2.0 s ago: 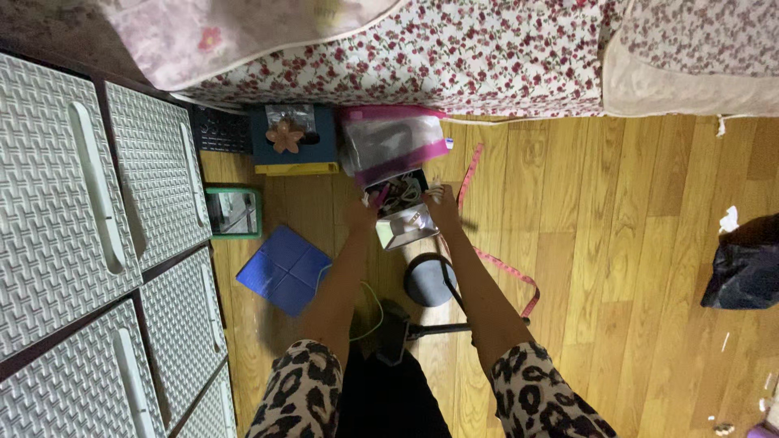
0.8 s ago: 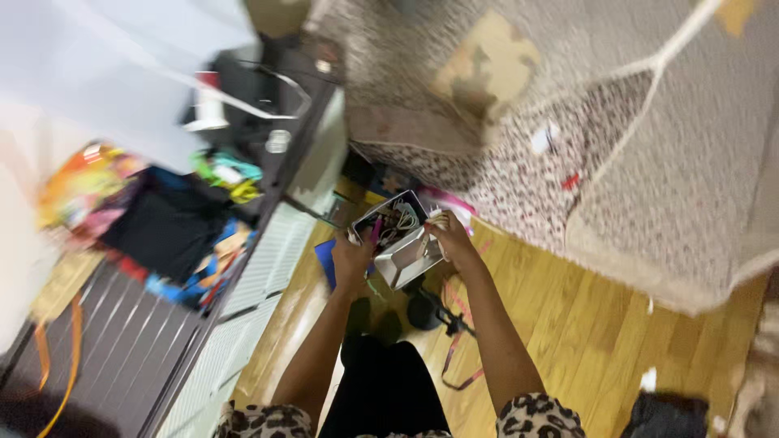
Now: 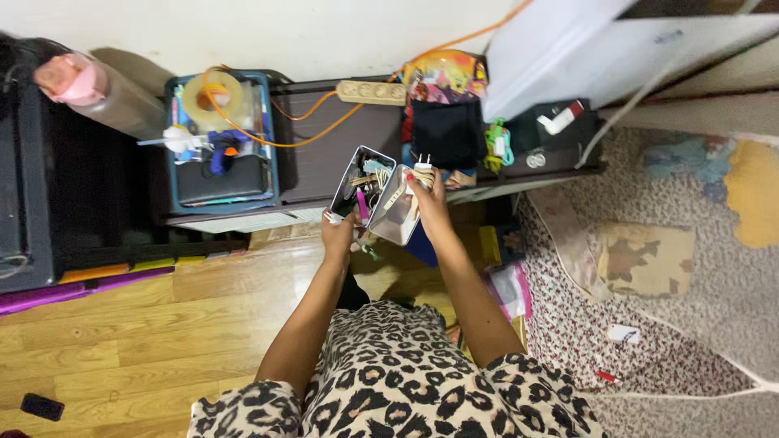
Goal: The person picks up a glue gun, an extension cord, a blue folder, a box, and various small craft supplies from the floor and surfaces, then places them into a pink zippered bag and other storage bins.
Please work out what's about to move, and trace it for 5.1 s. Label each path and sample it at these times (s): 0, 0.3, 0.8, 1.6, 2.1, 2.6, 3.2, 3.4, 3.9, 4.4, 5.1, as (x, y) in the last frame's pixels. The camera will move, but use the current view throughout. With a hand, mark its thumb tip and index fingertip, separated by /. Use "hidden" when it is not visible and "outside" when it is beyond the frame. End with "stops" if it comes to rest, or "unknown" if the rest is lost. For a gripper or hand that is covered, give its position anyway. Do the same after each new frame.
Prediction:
metal tin box with pale blue hinged lid: (375, 195) (340, 162) (347, 138) (344, 121) stops
white charger with coiled white cable: (421, 176) (376, 156) (341, 144) (351, 141) (345, 130) stops
white charger with green cable: (335, 218) (329, 206) (338, 197) (312, 199) (302, 155) (292, 110) (342, 65) (313, 143) (307, 183) (321, 142) (311, 197)
left hand: (352, 216)/(345, 207) (344, 194)/(328, 193) (355, 188)/(339, 183) (326, 192)/(320, 186) (302, 138)/(310, 132) (264, 79)/(299, 71) (273, 203)/(278, 199) (242, 173)/(244, 173) (261, 149)/(264, 142) (309, 165)/(315, 177) (328, 137)/(316, 157)
right hand: (411, 180)/(418, 170) (374, 166)/(387, 154) (344, 165)/(358, 148) (350, 170)/(359, 145) (353, 151)/(355, 144) (300, 127)/(292, 105) (333, 82)/(333, 71) (321, 151)/(317, 138) (313, 192)/(309, 175) (313, 151)/(318, 137) (309, 199)/(308, 188)

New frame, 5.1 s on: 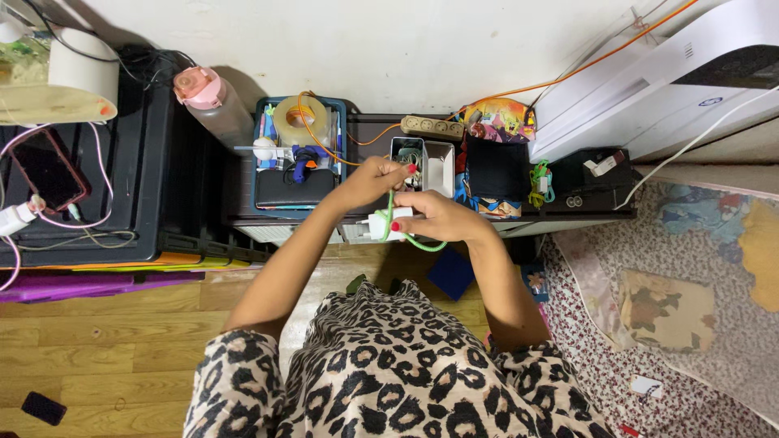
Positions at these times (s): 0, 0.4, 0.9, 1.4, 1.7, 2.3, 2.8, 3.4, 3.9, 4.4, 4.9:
white charger with green cable: (389, 224) (398, 173) (381, 216) (393, 179) (395, 202) (388, 182) (379, 217) (398, 201) (387, 241) (405, 195) (404, 183)
left hand: (408, 173)/(392, 189) (389, 196)/(382, 207) (401, 159)/(384, 180) (387, 207)/(382, 223) (398, 180)/(381, 192) (390, 210)/(386, 229) (400, 163)/(382, 177) (387, 216)/(379, 214) (392, 216)/(395, 217) (391, 175)/(411, 182) (405, 159)/(399, 176)
right hand: (395, 225)/(391, 215) (393, 180)/(410, 167) (391, 220)/(391, 201) (405, 183)/(409, 168) (398, 199)/(396, 185) (402, 189)/(407, 175) (398, 217)/(396, 204) (408, 204)/(411, 191) (406, 242)/(406, 227) (412, 202)/(418, 198) (406, 185)/(410, 190)

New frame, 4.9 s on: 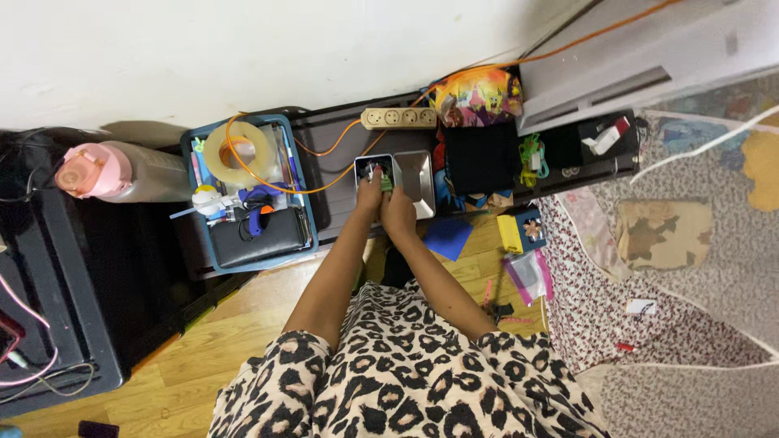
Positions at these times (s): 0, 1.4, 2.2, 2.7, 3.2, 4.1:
left hand: (378, 162)/(376, 177) (368, 200)/(365, 182) (367, 192)/(367, 187) (387, 213)/(378, 180) (458, 247)/(467, 208) (547, 217)/(564, 186)
right hand: (384, 195)/(391, 198) (374, 233)/(374, 221) (373, 229)/(371, 221) (420, 204)/(424, 175) (506, 244)/(528, 225) (562, 197)/(591, 178)

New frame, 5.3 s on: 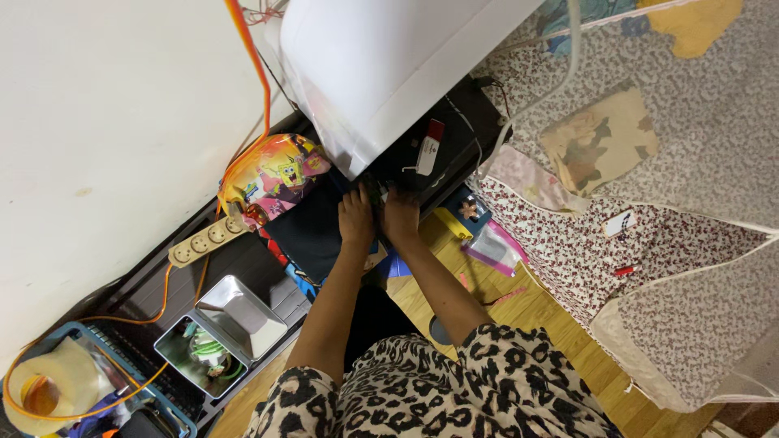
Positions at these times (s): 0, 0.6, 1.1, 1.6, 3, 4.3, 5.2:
yellow and teal cable bundle: (386, 195) (394, 203) (334, 255) (227, 347) (201, 354) (191, 377) (191, 377)
small black adapter: (368, 190) (350, 216) (261, 341) (180, 402) hidden hidden hidden
left hand: (366, 207)/(359, 181) (363, 234)/(327, 196) (283, 347)/(238, 332) (199, 406)/(157, 398) (188, 394)/(157, 378) (319, 298)/(308, 274) (319, 302)/(309, 279)
right hand: (387, 206)/(394, 188) (387, 222)/(398, 207) (322, 280)/(315, 262) (203, 379)/(205, 351) (215, 377)/(202, 358) (342, 228)/(364, 221) (357, 218)/(364, 212)

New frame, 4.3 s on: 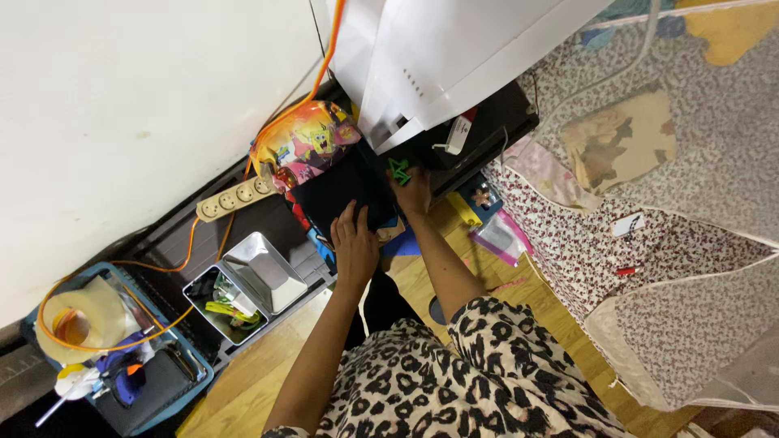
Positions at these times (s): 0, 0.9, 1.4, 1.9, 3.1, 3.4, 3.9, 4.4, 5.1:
metal tin box with pale blue hinged lid: (245, 290) (245, 290) (245, 290) (245, 290) (231, 280) (236, 272) stops
left hand: (370, 233)/(362, 208) (368, 238)/(361, 214) (377, 224)/(373, 197) (347, 233)/(339, 207) (231, 303)/(220, 289) (235, 289)/(236, 276) (239, 292)/(236, 278) (235, 290)/(234, 281) (246, 291)/(229, 279)
right hand: (388, 174)/(409, 171) (404, 165)/(412, 160) (409, 174)/(417, 162) (392, 201)/(399, 188) (229, 308)/(230, 282) (224, 314)/(201, 282) (230, 308)/(203, 280) (229, 312)/(198, 286) (237, 307)/(223, 274)

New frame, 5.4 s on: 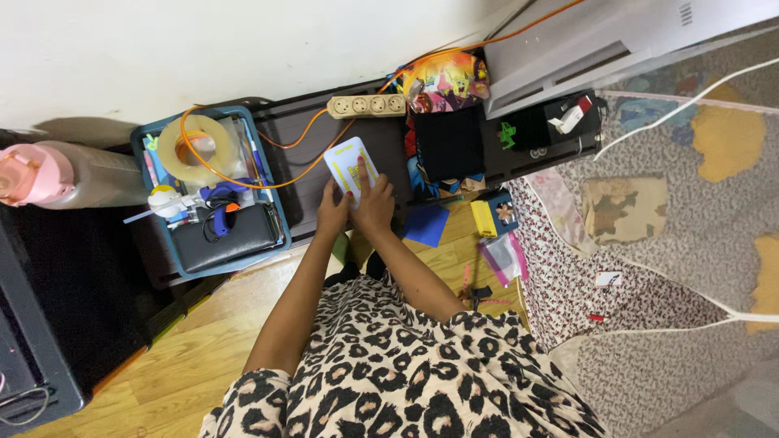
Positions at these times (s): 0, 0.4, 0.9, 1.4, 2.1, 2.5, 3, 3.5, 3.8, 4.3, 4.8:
metal tin box with pale blue hinged lid: (352, 170) (376, 162) (376, 162) (376, 162) (366, 163) (373, 156) (336, 105) (302, 93) (298, 89) (295, 78) (281, 77)
beige power strip with orange cord: (366, 106) (366, 106) (366, 106) (366, 106) (366, 106) (366, 106) (376, 103) (387, 100) (380, 97) stops
black fabric pouch: (449, 144) (449, 144) (472, 139) (474, 140) (464, 126) stops
left hand: (350, 194)/(331, 177) (419, 169)/(406, 144) (449, 142)/(427, 116) (453, 146)/(430, 122) (354, 194)/(369, 186) (362, 187)/(354, 183) (324, 150)/(318, 125) (332, 171)/(332, 151) (332, 174)/(331, 154) (333, 173)/(333, 153) (383, 194)/(390, 174)
right hand: (348, 196)/(362, 160) (446, 157)/(459, 147) (485, 133)/(501, 131) (488, 128)/(500, 129) (362, 186)/(378, 130) (370, 181)/(366, 124) (353, 128)/(329, 67) (312, 114)/(278, 64) (305, 111)/(272, 61) (299, 102)/(275, 56) (481, 174)/(499, 160)

